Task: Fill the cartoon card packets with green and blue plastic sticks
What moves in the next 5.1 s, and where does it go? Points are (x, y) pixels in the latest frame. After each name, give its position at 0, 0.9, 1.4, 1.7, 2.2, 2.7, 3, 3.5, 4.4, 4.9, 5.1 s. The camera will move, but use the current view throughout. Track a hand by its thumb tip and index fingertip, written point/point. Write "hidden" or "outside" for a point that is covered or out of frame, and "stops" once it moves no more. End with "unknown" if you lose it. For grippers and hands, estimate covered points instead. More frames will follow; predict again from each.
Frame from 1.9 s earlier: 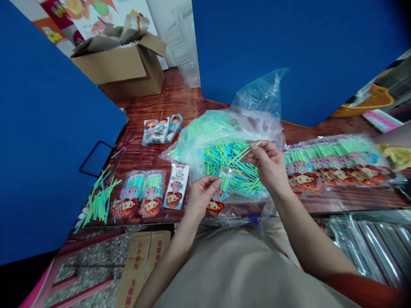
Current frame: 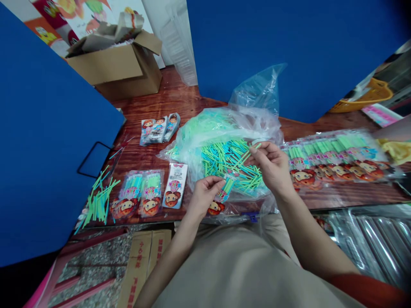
few green plastic sticks: (247, 155) (250, 156) (237, 168) (233, 173) (233, 172) hidden hidden hidden hidden hidden hidden
right hand: (251, 149)/(253, 150) (254, 151)/(256, 152) (241, 159)/(244, 160) (237, 163)/(240, 164) (238, 162)/(242, 158) (237, 162)/(232, 158) (230, 171)/(228, 167) (229, 176)/(227, 176) (231, 181)/(232, 174) (227, 177)/(227, 169) (229, 171)/(230, 173)

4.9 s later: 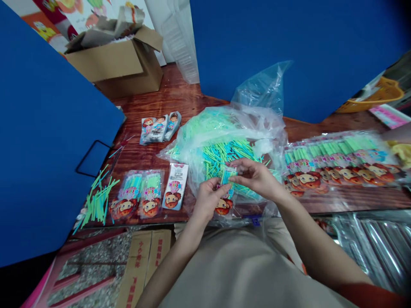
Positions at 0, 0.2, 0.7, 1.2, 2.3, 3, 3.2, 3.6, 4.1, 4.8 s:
left hand: (234, 185)/(230, 185) (234, 187)/(227, 187) (232, 186)/(227, 186) (233, 188)/(228, 187) (232, 187)/(227, 182) (228, 187)/(225, 182) (227, 187)/(224, 183) (228, 187)/(224, 184) (231, 187)/(226, 184) (226, 181)/(224, 185)
right hand: (229, 179)/(229, 171) (232, 173)/(232, 175) (233, 176)/(236, 175) (234, 181)/(240, 182) (227, 182)/(227, 161) stops

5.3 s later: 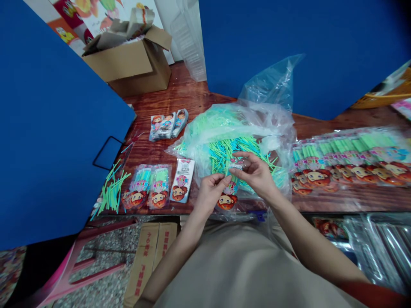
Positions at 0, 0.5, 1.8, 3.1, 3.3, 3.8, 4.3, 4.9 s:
cartoon card packet: (230, 184) (168, 185) hidden (160, 187) stops
cartoon card packet: (182, 181) (182, 181) (182, 181) (226, 202) (226, 204) (222, 200) (219, 199) (219, 197)
left hand: (233, 177)/(230, 184) (168, 175)/(167, 180) (177, 169)/(178, 173) (230, 184)/(228, 186) (230, 182)/(230, 186) (225, 180)/(224, 183) (220, 180)/(219, 183) (220, 180)/(219, 183)
right hand: (231, 170)/(234, 157) (235, 170)/(234, 165) (232, 165)/(231, 163) (232, 175)/(233, 180) (231, 174)/(235, 180) (246, 153)/(246, 153) (247, 154)/(244, 153) (246, 152)/(250, 154)

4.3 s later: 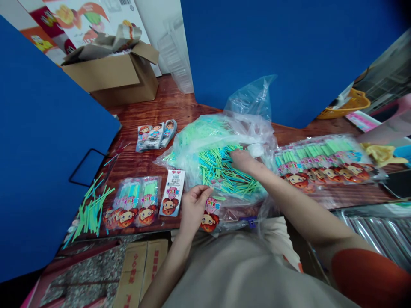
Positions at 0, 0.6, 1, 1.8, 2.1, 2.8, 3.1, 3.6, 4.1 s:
cartoon card packet: (211, 210) (211, 208) (212, 210) (214, 210) (213, 209) (209, 208) (209, 208) (214, 204) (222, 202)
bunch of blue and green plastic sticks: hidden (235, 159) (238, 161) (241, 160) (240, 161) (234, 174) (247, 172) (295, 180) (319, 213)
left hand: (211, 190)/(210, 193) (211, 189)/(210, 192) (212, 188)/(212, 192) (216, 189)/(215, 193) (214, 190)/(214, 192) (210, 187)/(209, 190) (210, 187)/(208, 190) (218, 186)/(212, 187) (225, 184)/(220, 187)
right hand: (235, 162)/(233, 161) (234, 160)/(238, 162) (234, 162)/(236, 164) (239, 152)/(241, 156) (235, 156)/(236, 157) (227, 168)/(230, 170) (240, 163)/(243, 169) (291, 188)/(290, 193) (314, 217)/(307, 215)

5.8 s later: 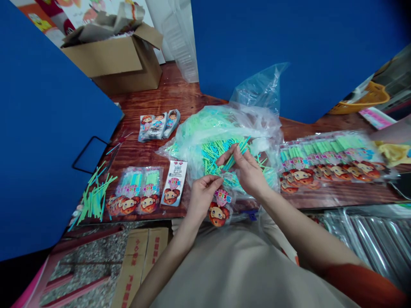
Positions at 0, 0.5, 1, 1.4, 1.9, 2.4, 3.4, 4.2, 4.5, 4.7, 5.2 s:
cartoon card packet: (222, 201) (222, 195) (214, 188) (214, 189) (217, 190) (221, 193) (224, 195) (223, 194) (225, 193) (226, 194) (229, 181)
bunch of blue and green plastic sticks: (235, 156) (230, 163) (216, 167) (217, 167) (221, 169) (227, 172) (229, 177) (227, 185) (228, 185) (229, 185) (231, 171)
few blue plastic sticks: hidden hidden hidden hidden (244, 146) (234, 157) hidden hidden hidden hidden hidden
left hand: (224, 179)/(222, 182) (222, 179)/(220, 179) (212, 173)/(210, 174) (213, 173)/(211, 174) (217, 175)/(215, 175) (224, 176)/(221, 178) (226, 177)/(223, 178) (228, 177)/(225, 180) (230, 176)/(225, 180) (231, 178)/(226, 180) (236, 186)/(228, 188)
right hand: (235, 147)/(225, 159) (226, 162)/(219, 166) (237, 152)/(235, 153) (235, 160)/(234, 160) (241, 146)/(245, 147) (233, 157)/(242, 144) (234, 163)/(229, 162) (230, 179)/(230, 178) (231, 179)/(230, 175) (231, 179)/(232, 179) (231, 177)/(232, 158)

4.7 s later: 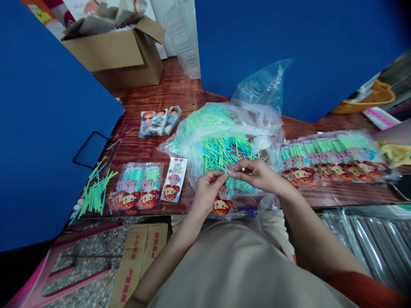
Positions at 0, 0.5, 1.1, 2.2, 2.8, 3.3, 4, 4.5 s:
cartoon card packet: (225, 191) (228, 178) (226, 175) (226, 181) (227, 183) (224, 183) (223, 182) (220, 182)
bunch of blue and green plastic sticks: (228, 182) (230, 169) (229, 165) (228, 168) (228, 175) (227, 173) (225, 173) (222, 172)
left hand: (230, 175)/(226, 177) (235, 183)/(227, 186) (234, 184)/(226, 181) (233, 182)/(225, 184) (234, 182)/(225, 187) (231, 182)/(224, 183) (231, 181)/(226, 179) (230, 181)/(225, 179)
right hand: (230, 176)/(231, 176) (231, 174)/(232, 156) (228, 176)/(233, 163) (227, 174)/(237, 178) (230, 165)/(233, 169) (234, 164)/(236, 167) (234, 165)/(234, 167) (228, 174)/(231, 157)

